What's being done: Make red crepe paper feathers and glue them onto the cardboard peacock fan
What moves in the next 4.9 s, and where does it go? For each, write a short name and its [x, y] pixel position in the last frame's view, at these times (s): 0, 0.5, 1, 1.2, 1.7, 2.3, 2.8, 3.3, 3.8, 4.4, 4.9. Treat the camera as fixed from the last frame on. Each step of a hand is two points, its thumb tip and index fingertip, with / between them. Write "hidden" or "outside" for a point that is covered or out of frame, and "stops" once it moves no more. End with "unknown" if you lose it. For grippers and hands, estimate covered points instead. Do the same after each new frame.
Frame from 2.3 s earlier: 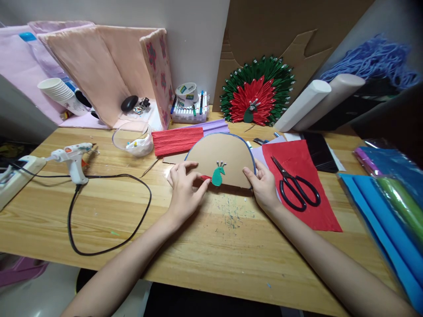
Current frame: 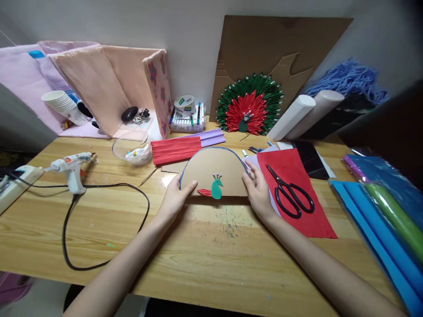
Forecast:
semicircular cardboard peacock fan: [215, 173] [209, 179] stops
red crepe paper feather: [205, 192] [209, 200] [209, 200] [209, 199] [209, 198] [206, 199] stops
left hand: [198, 181]/[195, 173] [200, 194]/[185, 174] [207, 201]/[208, 204] [207, 200]/[207, 204] [207, 200]/[206, 203] [205, 202]/[204, 203] [202, 202]/[202, 204] [205, 199]/[204, 203] [205, 200]/[204, 204] [203, 200]/[202, 202] [198, 199]/[197, 202]
right hand: [245, 174]/[246, 161] [220, 201]/[216, 199] [214, 201]/[213, 200] [213, 200]/[212, 201] [213, 199]/[212, 199] stops

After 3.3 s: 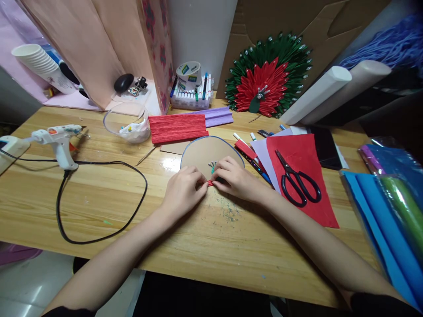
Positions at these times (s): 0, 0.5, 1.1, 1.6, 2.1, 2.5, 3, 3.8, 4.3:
left hand: [206, 183]/[204, 186] [206, 183]/[204, 187] [204, 183]/[202, 186] [198, 182]/[197, 185] [203, 184]/[202, 186] [202, 185]/[201, 186] [199, 185]/[198, 185] stops

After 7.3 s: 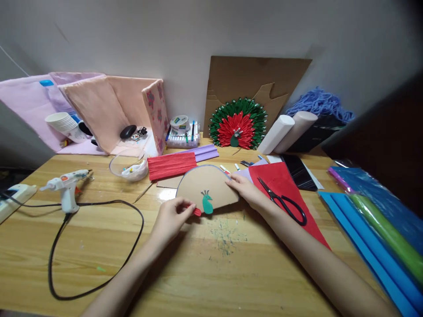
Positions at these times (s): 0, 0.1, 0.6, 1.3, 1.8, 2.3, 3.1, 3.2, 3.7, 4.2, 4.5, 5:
semicircular cardboard peacock fan: [207, 189] [205, 185] [200, 179] [198, 179] [196, 179] [195, 181] [197, 181] stops
red crepe paper feather: [197, 212] [194, 208] [189, 198] [187, 198] [185, 196] [182, 199] [186, 201] [186, 202] [187, 202] [184, 199] stops
left hand: [196, 205]/[196, 209] [193, 202]/[193, 204] [186, 197]/[188, 196] [184, 198]/[186, 196] [183, 197]/[184, 193] [184, 198]/[184, 191] [186, 199]/[187, 197] [186, 200]/[187, 197] [188, 201]/[188, 197] [188, 200]/[187, 195] [185, 198]/[184, 193] [184, 198]/[185, 192]
right hand: [224, 181]/[221, 182] [225, 178]/[222, 178] [225, 177]/[222, 173] [224, 180]/[222, 176] [223, 181]/[220, 175] [223, 183]/[220, 178] [224, 182]/[221, 179] [225, 182]/[221, 179] [225, 182]/[223, 179] stops

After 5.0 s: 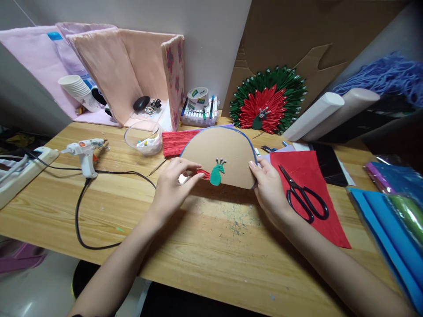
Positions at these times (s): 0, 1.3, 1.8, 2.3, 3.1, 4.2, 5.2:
semicircular cardboard peacock fan: [219, 158] [214, 160] [214, 161] [214, 160] [214, 160] [213, 160] [209, 192]
red crepe paper feather: [204, 174] [199, 176] [200, 177] [201, 175] [198, 173] [197, 174] [196, 207]
left hand: [202, 175]/[203, 169] [199, 167]/[200, 169] [200, 168]/[200, 171] [202, 169]/[203, 171] [205, 171]/[205, 169] [192, 163]/[201, 168] [195, 179]/[194, 176]
right hand: [249, 162]/[248, 160] [245, 166]/[243, 162] [245, 166]/[243, 162] [245, 165]/[244, 162] [245, 163]/[243, 161] [245, 163]/[243, 162] [279, 158]/[272, 153]

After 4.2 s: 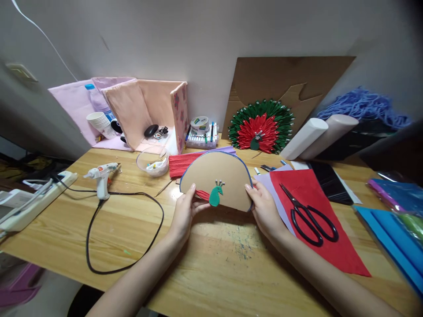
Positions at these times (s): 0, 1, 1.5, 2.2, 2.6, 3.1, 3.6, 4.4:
semicircular cardboard peacock fan: [216, 180] [213, 212] [215, 195] [221, 204] [225, 202] stops
red crepe paper feather: [202, 195] [202, 228] [210, 210] [213, 222] [219, 225] hidden hidden hidden
red crepe paper feather: hidden hidden hidden hidden [253, 202] [232, 214] [233, 213] [233, 217]
left hand: [197, 185]/[205, 189] [199, 200]/[198, 196] [198, 193]/[195, 182] [202, 197]/[200, 187] [217, 205]/[222, 196] [229, 217]/[234, 211] [229, 217]/[232, 210] [232, 217]/[231, 216]
right hand: [245, 184]/[244, 182] [276, 178]/[269, 173] [264, 197]/[264, 197] [284, 196]/[283, 199] [256, 200]/[253, 202] [234, 210]/[232, 210] [234, 218]/[234, 210] [234, 222]/[234, 216]

